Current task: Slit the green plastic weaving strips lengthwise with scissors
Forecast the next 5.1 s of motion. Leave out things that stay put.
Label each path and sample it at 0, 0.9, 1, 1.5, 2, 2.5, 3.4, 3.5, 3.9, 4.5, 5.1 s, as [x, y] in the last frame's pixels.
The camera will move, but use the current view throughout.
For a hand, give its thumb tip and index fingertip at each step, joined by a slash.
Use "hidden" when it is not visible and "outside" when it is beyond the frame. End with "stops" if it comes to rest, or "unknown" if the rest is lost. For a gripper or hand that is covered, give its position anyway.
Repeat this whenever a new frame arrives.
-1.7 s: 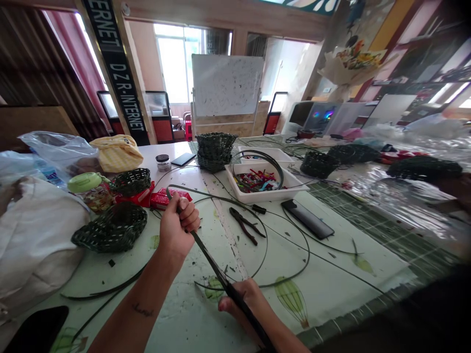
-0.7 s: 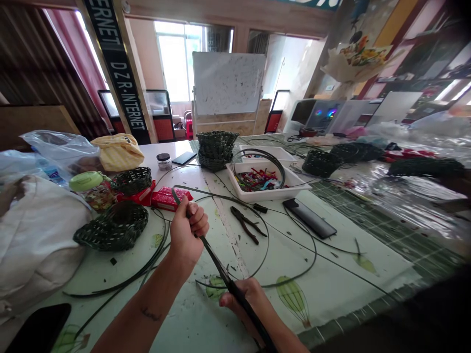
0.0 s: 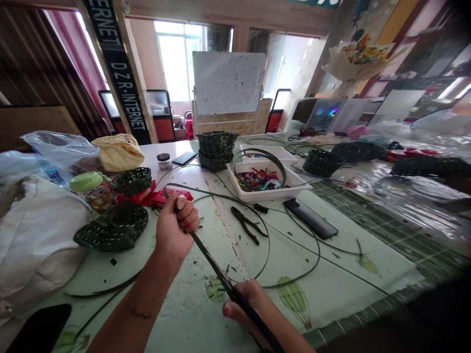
long green plastic strip: [193, 233] [197, 237] [197, 237] [205, 243] [190, 228] [196, 237] [197, 236] [196, 235] [207, 244] [202, 239] [198, 239]
left hand: [177, 190]/[178, 208] [182, 193]/[184, 211] [181, 193]/[183, 212] [193, 198]/[195, 218] [182, 190]/[183, 200] [180, 192]/[182, 212] [182, 192]/[184, 210] [182, 192]/[184, 211] [194, 197]/[196, 218] [194, 195]/[193, 210] [184, 193]/[183, 214]

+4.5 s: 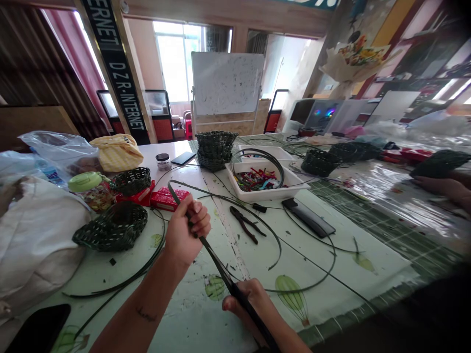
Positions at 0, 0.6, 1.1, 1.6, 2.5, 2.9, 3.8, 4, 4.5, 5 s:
long green plastic strip: [202, 238] [198, 238] [198, 238] [197, 237] [204, 243] [188, 231] [193, 236] [194, 236] [200, 241] [199, 240]
left hand: [193, 195]/[193, 210] [184, 193]/[183, 213] [185, 194]/[184, 213] [186, 194]/[185, 212] [191, 199]/[192, 217] [181, 191]/[177, 204] [179, 192]/[179, 212] [180, 191]/[179, 211] [185, 195]/[185, 217] [186, 195]/[186, 215]

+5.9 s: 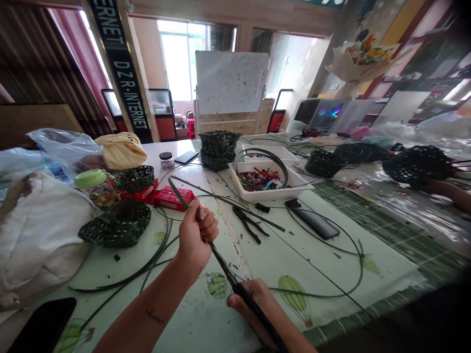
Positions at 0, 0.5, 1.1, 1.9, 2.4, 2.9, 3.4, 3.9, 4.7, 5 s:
black scissors: [240, 289] [236, 294] [242, 300] [243, 299] [238, 292] [238, 294] [242, 295] [238, 292] [242, 299] [242, 294]
long green plastic strip: [210, 244] [192, 230] [198, 237] [201, 238] [201, 237] [202, 237] [210, 244] [207, 242] [202, 238] [201, 237]
left hand: [200, 199]/[201, 218] [185, 191]/[183, 204] [185, 192]/[185, 212] [189, 194]/[189, 214] [188, 193]/[187, 213] [189, 193]/[189, 212] [200, 198]/[198, 219] [198, 199]/[197, 217] [189, 194]/[188, 214] [189, 194]/[187, 214]
right hand: [221, 297]/[253, 303] [219, 306]/[251, 307] [225, 314]/[255, 312] [228, 311]/[255, 313] [223, 299]/[252, 308] [222, 302]/[247, 315] [224, 302]/[255, 309] [223, 299]/[254, 305] [229, 310]/[257, 311] [226, 304]/[256, 308]

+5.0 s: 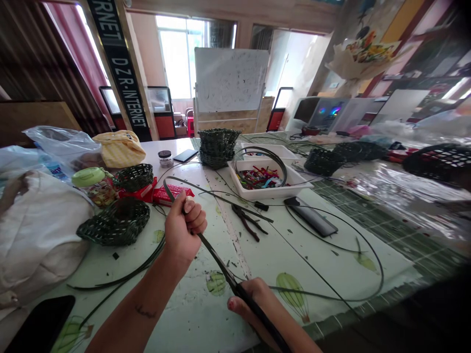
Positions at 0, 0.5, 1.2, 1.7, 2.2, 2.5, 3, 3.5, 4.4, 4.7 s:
long green plastic strip: [199, 234] [200, 234] [208, 242] [206, 238] [193, 232] [199, 236] [197, 235] [206, 241] [188, 230] [198, 235]
left hand: [188, 192]/[186, 212] [187, 191]/[185, 210] [198, 197]/[195, 217] [198, 193]/[195, 212] [179, 188]/[177, 207] [187, 191]/[186, 211] [183, 191]/[183, 211] [194, 196]/[193, 217] [181, 186]/[177, 205] [186, 190]/[184, 210]
right hand: [224, 300]/[254, 305] [220, 301]/[253, 305] [224, 297]/[254, 305] [218, 297]/[251, 301] [220, 304]/[249, 305] [224, 312]/[252, 311] [218, 296]/[247, 303] [221, 298]/[250, 306] [216, 307]/[247, 309] [219, 304]/[250, 307]

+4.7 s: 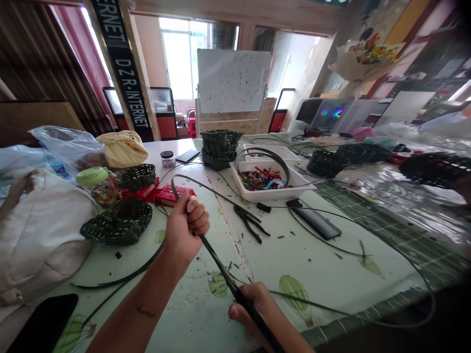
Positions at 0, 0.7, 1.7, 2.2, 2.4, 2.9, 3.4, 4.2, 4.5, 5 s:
long green plastic strip: [202, 236] [205, 238] [197, 234] [207, 240] [208, 242] [207, 240] [213, 246] [203, 238] stops
left hand: [190, 190]/[188, 210] [193, 194]/[192, 213] [191, 191]/[188, 207] [197, 195]/[196, 215] [198, 196]/[196, 216] [198, 197]/[196, 215] [201, 198]/[202, 220] [190, 193]/[189, 213] stops

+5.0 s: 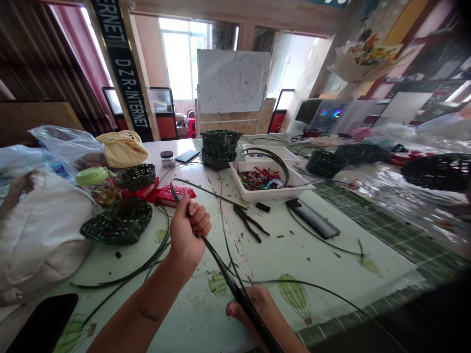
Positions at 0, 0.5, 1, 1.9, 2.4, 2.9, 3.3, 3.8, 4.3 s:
long green plastic strip: [203, 237] [212, 246] [199, 234] [203, 237] [208, 243] [208, 243] [212, 246] [202, 236] [199, 235]
left hand: [191, 193]/[189, 215] [199, 199]/[200, 221] [196, 194]/[194, 210] [191, 194]/[190, 213] [199, 198]/[197, 218] [197, 198]/[196, 217] [199, 199]/[200, 221] [195, 193]/[193, 207] [185, 190]/[184, 210]
right hand: [224, 303]/[252, 312] [225, 302]/[255, 315] [227, 308]/[252, 314] [225, 308]/[253, 315] [230, 312]/[256, 315] [223, 304]/[253, 315] [227, 306]/[256, 315] [222, 305]/[251, 314] [226, 303]/[253, 312]

